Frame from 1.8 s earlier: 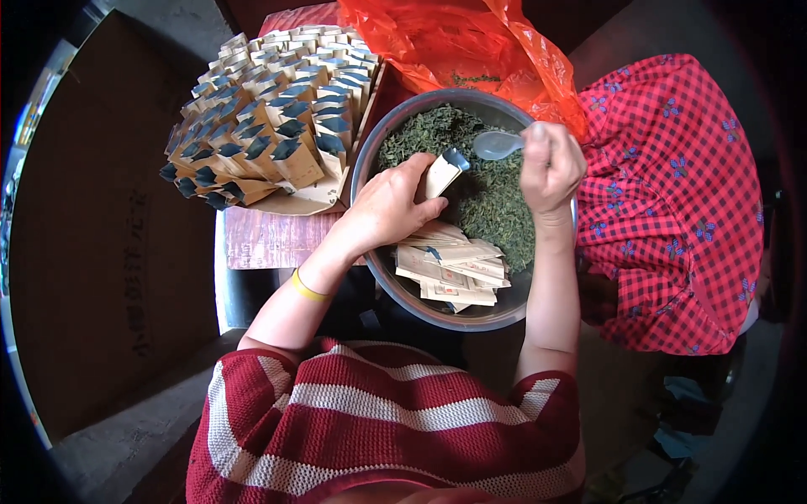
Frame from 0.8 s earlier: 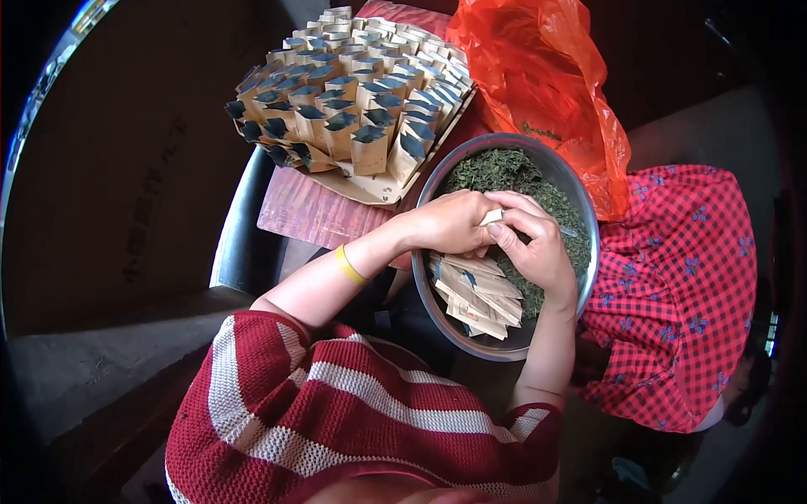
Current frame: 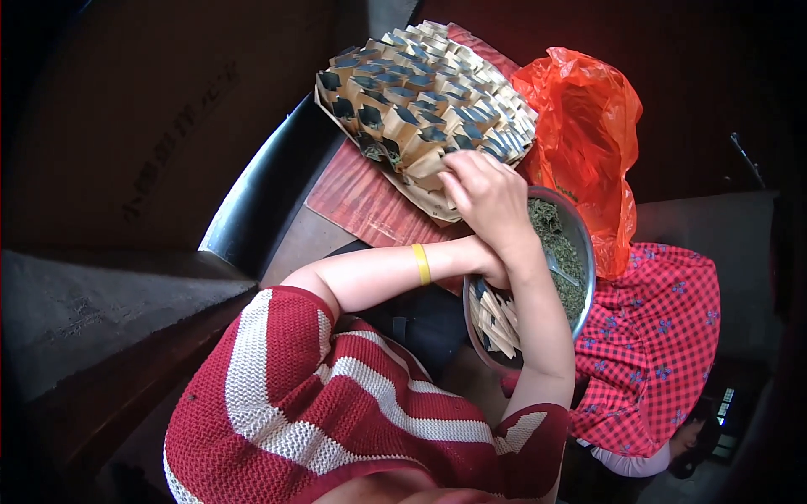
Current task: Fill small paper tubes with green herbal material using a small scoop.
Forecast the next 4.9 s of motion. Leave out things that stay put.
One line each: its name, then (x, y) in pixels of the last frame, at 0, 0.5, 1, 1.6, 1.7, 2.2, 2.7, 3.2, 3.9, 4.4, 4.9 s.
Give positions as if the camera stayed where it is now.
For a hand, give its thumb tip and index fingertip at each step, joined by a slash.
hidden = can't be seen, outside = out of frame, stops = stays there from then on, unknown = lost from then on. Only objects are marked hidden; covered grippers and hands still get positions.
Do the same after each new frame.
clear plastic scoop: (559, 270) (559, 270) (559, 270) (559, 270) (559, 270) (559, 270) (559, 270) (559, 270) (545, 259) (544, 253) (539, 244)
kraft paper pouch: (429, 170) (426, 183) (423, 196) stops
kraft paper pouch: hidden (526, 269) (534, 241) (508, 222) (515, 224) (523, 241) (514, 248) (512, 248) (520, 241) (521, 231) (518, 238)
left hand: (516, 283)/(525, 277) (517, 261)/(517, 254) (531, 234)/(527, 225) (533, 258)/(536, 218) (529, 260)/(529, 218) (520, 265)/(529, 224) (516, 275)/(522, 231) (512, 267)/(524, 235) (516, 255)/(522, 225) (521, 249)/(525, 213) (518, 253)/(522, 221)
right hand: (449, 180)/(452, 167) (547, 207)/(546, 194) (555, 243)/(546, 242) (519, 237)/(509, 241) (530, 236)/(522, 241) (533, 245)/(525, 250) (519, 251)/(513, 257) (515, 249)/(508, 260) (559, 270)/(563, 266) (557, 263)/(559, 262) (546, 239)/(542, 239)

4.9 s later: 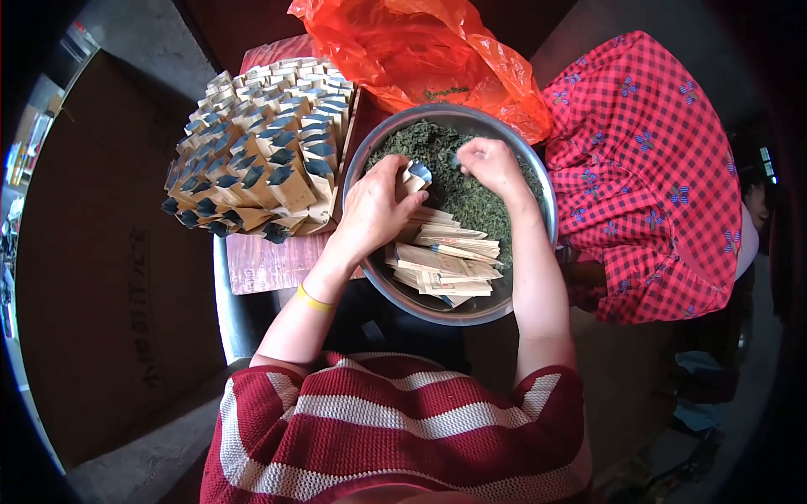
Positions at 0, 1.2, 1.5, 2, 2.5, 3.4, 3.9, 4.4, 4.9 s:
clear plastic scoop: (459, 160) (479, 150) (460, 154) (438, 157) (464, 146) (466, 139) (463, 160) (437, 163) (455, 161)
right hand: (462, 150)/(462, 153) (488, 124)/(492, 134) (473, 126)/(469, 139) (463, 136)/(463, 139) (483, 118)/(474, 131) (489, 114)/(476, 126) (474, 129)/(477, 137) (468, 133)/(461, 141) (449, 169)/(441, 147)

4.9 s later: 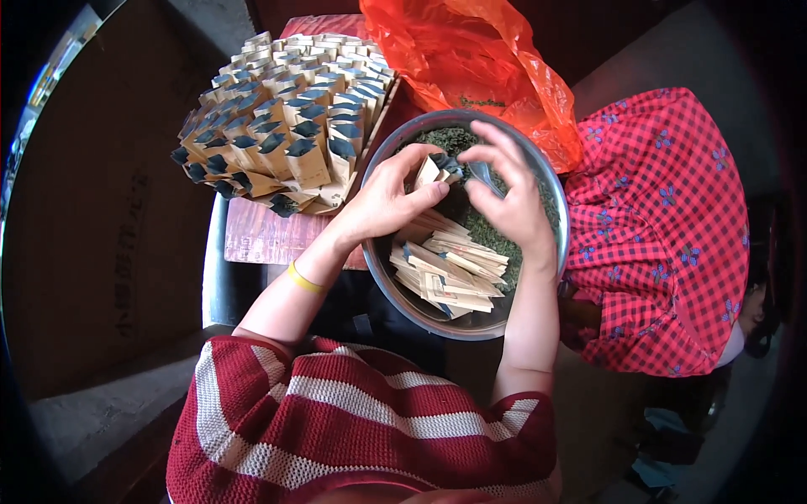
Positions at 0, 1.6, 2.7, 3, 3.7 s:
kraft paper pouch: (432, 173) (276, 180) stops
kraft paper pouch: hidden hidden (452, 190) (473, 138) (445, 158)
left hand: (444, 190)/(437, 155) (448, 158)/(466, 166) (448, 173)/(443, 177) (443, 167)/(440, 124) (450, 185)/(439, 129)
right hand: (474, 179)/(471, 156) (288, 192)/(285, 166) (464, 165)/(459, 147) (494, 140)/(487, 135) (470, 142)/(457, 145)

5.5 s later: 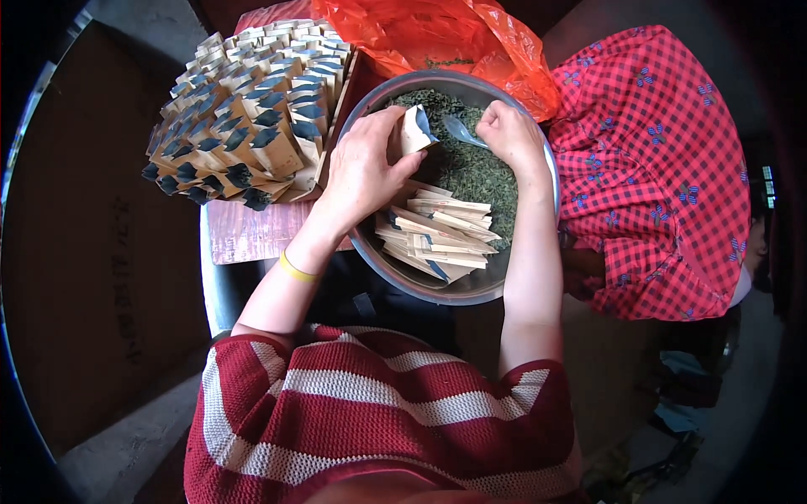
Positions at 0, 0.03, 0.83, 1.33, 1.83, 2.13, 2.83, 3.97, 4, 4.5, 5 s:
clear plastic scoop: (462, 131) (458, 131) (453, 109) (462, 113) (463, 116) (446, 123) (457, 112) (448, 117) (449, 117) (429, 129) (452, 119)
kraft paper pouch: (414, 132) (413, 132) (417, 153) (420, 143) stops
left hand: (414, 154)/(399, 110) (414, 154)/(399, 111) (419, 174)/(411, 134) (422, 168)/(405, 121) (421, 169)/(402, 123) (418, 170)/(401, 124) stops
right hand: (479, 127)/(484, 129) (477, 128)/(483, 129) (468, 101)/(466, 97) (476, 94)/(468, 102) (478, 88)/(465, 103) (461, 93)/(453, 109) (481, 86)/(477, 94) (474, 90)/(468, 103) (473, 90)/(468, 103) (438, 116)/(441, 119) (475, 93)/(475, 99)

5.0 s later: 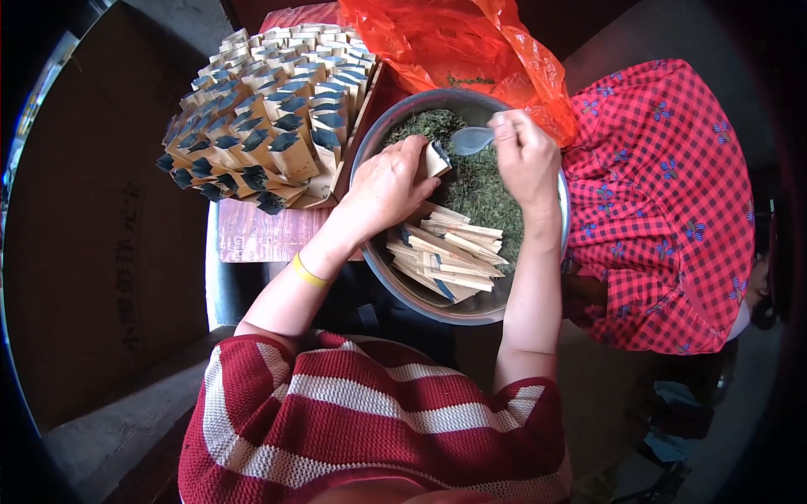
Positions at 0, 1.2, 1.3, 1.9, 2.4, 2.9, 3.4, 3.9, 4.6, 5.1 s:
clear plastic scoop: (474, 140) (479, 138) (470, 158) (449, 148) (483, 141) (510, 150) stops
kraft paper pouch: (434, 160) (435, 159) (434, 160) (433, 158) (431, 152) (423, 151) (435, 160) (432, 162) (427, 178) (510, 106)
left hand: (433, 182)/(424, 140) (435, 181)/(424, 138) (435, 181)/(423, 137) (433, 181)/(423, 138) (433, 172)/(426, 134) (424, 166)/(435, 132) (451, 184)/(449, 169) (431, 152)/(441, 177) (436, 155)/(449, 166) (463, 192)/(462, 184)
right hand: (498, 116)/(497, 122) (502, 115)/(505, 119) (484, 128)/(490, 136) (458, 131)/(459, 135) (500, 124)/(506, 124) (430, 167)/(436, 141) (437, 181)/(442, 163) (445, 164)/(442, 154) (444, 152)/(451, 150) (540, 103)/(540, 102)

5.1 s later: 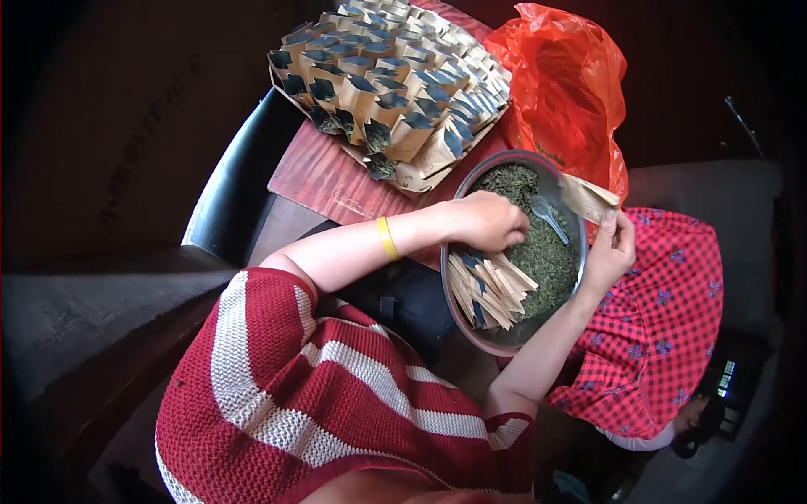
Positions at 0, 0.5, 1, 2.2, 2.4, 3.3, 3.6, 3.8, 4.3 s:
kraft paper pouch: (588, 199) (415, 177) stops
kraft paper pouch: hidden hidden (521, 255) (521, 193) (510, 191) (509, 211) (514, 214) (516, 212) (518, 205)
left hand: (519, 241)/(516, 233) (503, 246)/(518, 240) (496, 247)/(489, 244) (519, 214)/(526, 177) (505, 204)/(533, 183) (507, 232)/(512, 201) (521, 243)/(518, 208) (522, 238)/(519, 208) (519, 224)/(519, 195)
right hand: (606, 207)/(604, 206) (455, 152)/(459, 130) (550, 194)/(544, 187) (535, 204)/(530, 192) (519, 202)/(518, 191) (527, 220)/(523, 208) (528, 222)/(522, 206) (525, 221)/(520, 209) (551, 220)/(553, 213)

